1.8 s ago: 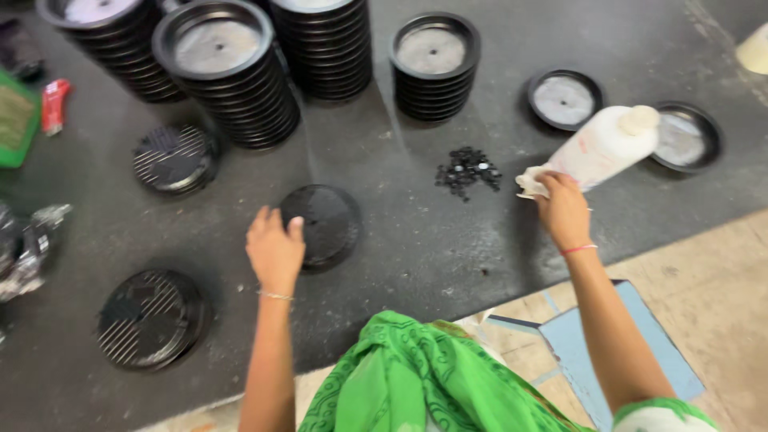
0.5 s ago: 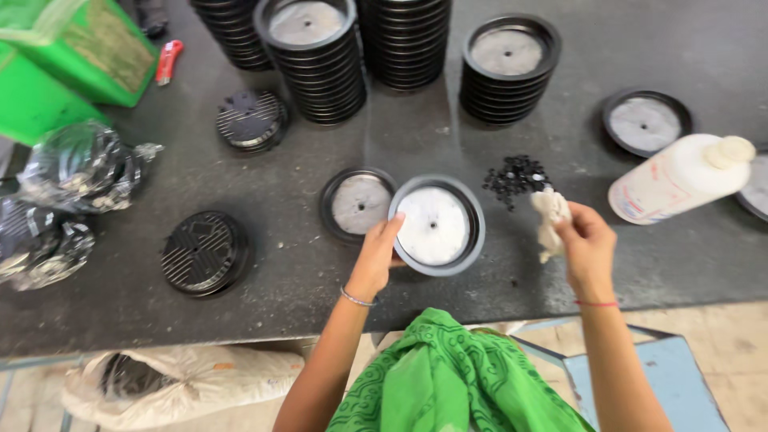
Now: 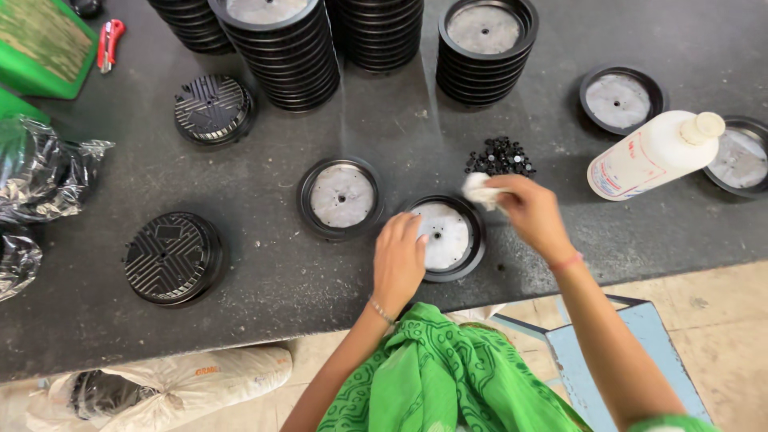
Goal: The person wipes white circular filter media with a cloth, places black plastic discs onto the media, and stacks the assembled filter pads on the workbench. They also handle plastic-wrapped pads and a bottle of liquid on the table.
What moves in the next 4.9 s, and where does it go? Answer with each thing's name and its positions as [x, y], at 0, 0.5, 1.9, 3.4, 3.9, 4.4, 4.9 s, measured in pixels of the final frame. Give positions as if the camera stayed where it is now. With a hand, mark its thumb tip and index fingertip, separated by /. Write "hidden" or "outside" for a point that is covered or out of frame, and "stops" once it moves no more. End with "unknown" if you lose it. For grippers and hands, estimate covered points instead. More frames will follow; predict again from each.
white wiping cloth: [481, 190] [468, 255] [468, 196] [480, 275] [491, 259] [452, 223] [386, 200]
black round dish with white filter pad: [442, 238] [444, 242] [438, 233] [443, 225] [395, 129] [388, 112] [388, 112]
black round dish with greyish filter pad: [341, 197] [341, 197] [341, 197] [341, 197] [341, 197] [348, 209] [355, 228]
left hand: [424, 238]/[417, 217] [425, 235]/[432, 210] [480, 276]/[470, 243] [409, 204]/[413, 188] [379, 146]/[365, 135] [399, 232]/[385, 220] [416, 255]/[369, 223]
right hand: [503, 199]/[491, 184] [487, 268]/[471, 257] [471, 201]/[471, 192] [483, 272]/[478, 276] [506, 261]/[494, 254] [462, 227]/[456, 215] [403, 203]/[388, 201]

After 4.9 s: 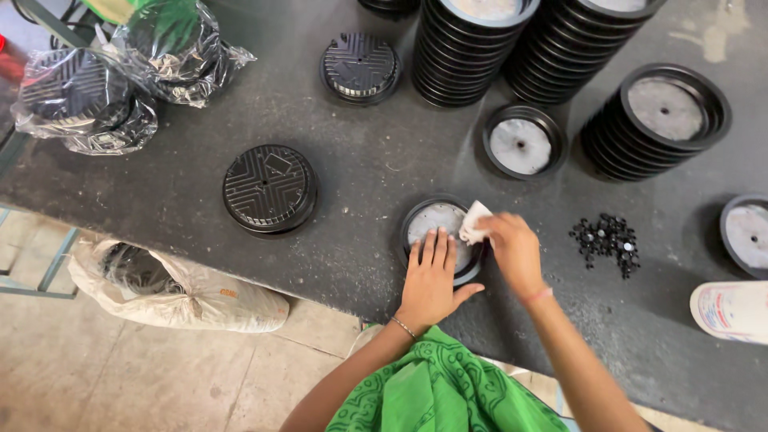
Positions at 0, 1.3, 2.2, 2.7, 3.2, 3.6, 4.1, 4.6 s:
white wiping cloth: [475, 223] [387, 220] [393, 246] [505, 245] [476, 240] [418, 196] [448, 203] [489, 235]
black round dish with greyish filter pad: [440, 238] [441, 219] [441, 220] [442, 224] [441, 225] [445, 227] [455, 232] [452, 230]
left hand: [480, 288]/[449, 237] [475, 266]/[457, 228] [412, 199]/[413, 179] [417, 202]/[416, 180] [455, 239]/[447, 210] [455, 239]/[445, 210] [460, 246]/[461, 222] [457, 244]/[457, 219]
right hand: [490, 233]/[477, 225] [409, 217]/[395, 212] [410, 248]/[394, 246] [521, 250]/[503, 245] [490, 250]/[481, 237] [436, 190]/[425, 190] [462, 198]/[455, 199] [506, 235]/[490, 228]

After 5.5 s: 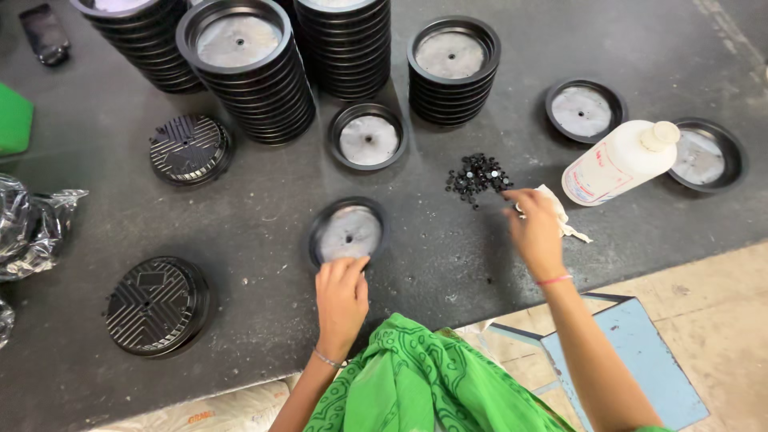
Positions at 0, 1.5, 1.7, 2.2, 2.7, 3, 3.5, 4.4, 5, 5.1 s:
black round dish with greyish filter pad: [348, 235] [379, 245] [378, 245] [378, 246] [379, 244] [380, 248] [376, 248] [384, 243] [458, 28] [455, 34]
small black plug: hidden [412, 218] [380, 240] [378, 243] hidden hidden hidden hidden hidden hidden
left hand: [362, 274]/[364, 256] [337, 240]/[335, 234] [339, 240]/[336, 233] [341, 241]/[338, 233] [341, 240]/[339, 233] [341, 242]/[340, 237] [338, 238]/[342, 239] [356, 248]/[344, 221] [346, 245]/[337, 230] [345, 245]/[337, 231]
right hand: [506, 212]/[505, 195] [418, 219]/[419, 208] [389, 243]/[387, 232] [385, 246]/[384, 237] [390, 239]/[374, 196] [393, 247]/[366, 205] [387, 246]/[361, 208] [407, 217]/[397, 211] [461, 61]/[456, 55] [458, 65]/[453, 59]

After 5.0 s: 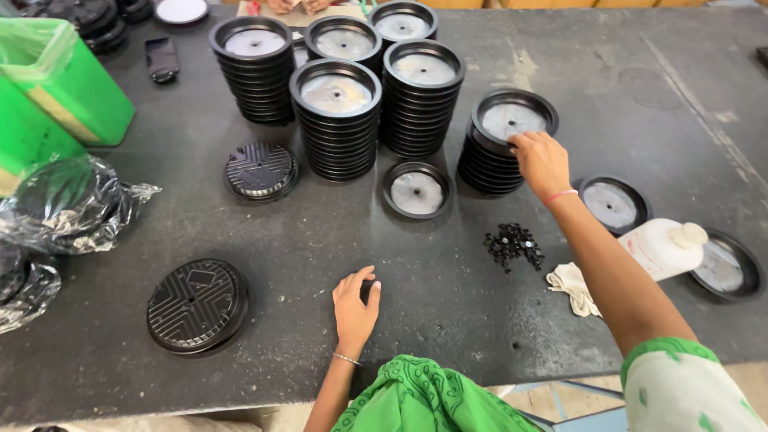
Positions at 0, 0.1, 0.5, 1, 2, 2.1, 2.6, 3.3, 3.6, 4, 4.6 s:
white wiping cloth: [574, 288] [574, 288] [574, 288] [574, 288] [574, 288] [561, 277] [685, 214] [681, 215] [684, 309] [715, 262] [575, 222]
white plastic bottle: [659, 250] [659, 250] [659, 250] [659, 250] [659, 250] [659, 250] [659, 250] [633, 249] [698, 247] [640, 239] [630, 250]
black round dish with white filter pad: [416, 190] [416, 190] [416, 190] [414, 193] [410, 297] stops
left hand: [377, 285]/[372, 270] [376, 285]/[371, 270] [372, 286]/[366, 270] [370, 284]/[364, 269] [360, 283]/[359, 272] [359, 283]/[358, 273] [355, 283]/[355, 272] [358, 281]/[357, 272] [358, 281]/[358, 272] [361, 282]/[361, 273] [386, 289]/[382, 275]
right hand: [511, 144]/[508, 139] [508, 147]/[504, 141] [489, 167]/[485, 151] [412, 226]/[405, 216] [542, 290]/[537, 275] [559, 292]/[557, 274] [694, 237]/[691, 220] [697, 231]/[695, 211] [711, 284]/[704, 262] [707, 260]/[713, 241] [592, 244]/[584, 222]

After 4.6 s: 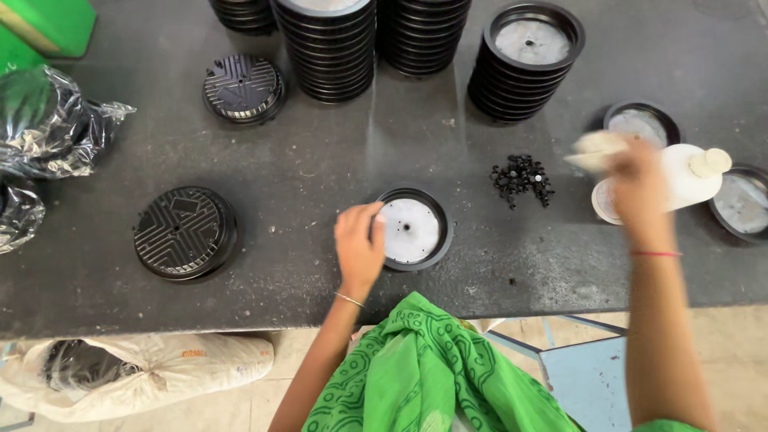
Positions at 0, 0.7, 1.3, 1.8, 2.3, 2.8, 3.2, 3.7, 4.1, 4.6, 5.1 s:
white wiping cloth: [596, 152] [432, 203] [379, 199] [416, 190] [368, 215] [372, 248] [472, 245] [453, 222] [450, 257] [577, 233] [577, 233]
black round dish with white filter pad: [410, 229] [412, 232] [414, 234] [414, 226] [415, 227] [419, 224] [425, 217] [423, 221] [421, 217] [435, 207] [409, 219]
left hand: [382, 221]/[380, 207] [420, 241]/[412, 218] [432, 249]/[422, 227] [433, 241]/[422, 215] [388, 250]/[388, 240] [398, 193]/[399, 181] [401, 192]/[397, 175] [418, 219]/[419, 201] [418, 217]/[420, 203] [428, 241]/[428, 227] [365, 212]/[368, 206]
right hand: [611, 179]/[606, 153] [446, 209]/[430, 204] [396, 207]/[381, 201] [419, 194]/[412, 186] [384, 218]/[367, 214] [389, 250]/[373, 249] [475, 242]/[467, 246] [469, 233]/[452, 223] [472, 271]/[463, 253] [515, 211]/[518, 206] [515, 219]/[518, 212]

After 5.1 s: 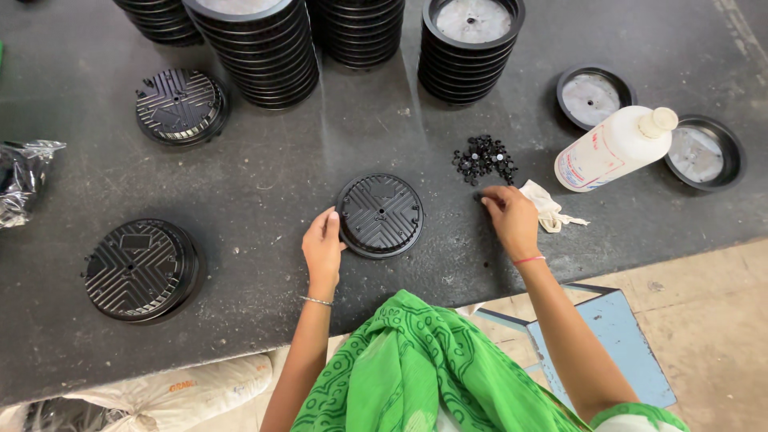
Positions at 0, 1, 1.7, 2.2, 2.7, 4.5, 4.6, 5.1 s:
black round dish with ribbed base: [138, 269] [138, 269] [138, 269] [138, 269] [138, 269] [138, 269] [142, 263] [108, 309]
small black plug: [478, 197] [386, 208] [395, 203] hidden hidden hidden hidden hidden
left hand: [333, 215]/[336, 208] [347, 209]/[347, 205] [365, 217]/[351, 203] [370, 226]/[352, 200] [374, 230]/[354, 202] [113, 255]/[66, 272] [109, 259]/[74, 285] [54, 326]/[67, 317]
right hand: [484, 200]/[486, 193] [393, 211]/[390, 203] [401, 202]/[397, 186] [400, 209]/[374, 161] [406, 216]/[380, 167] unknown

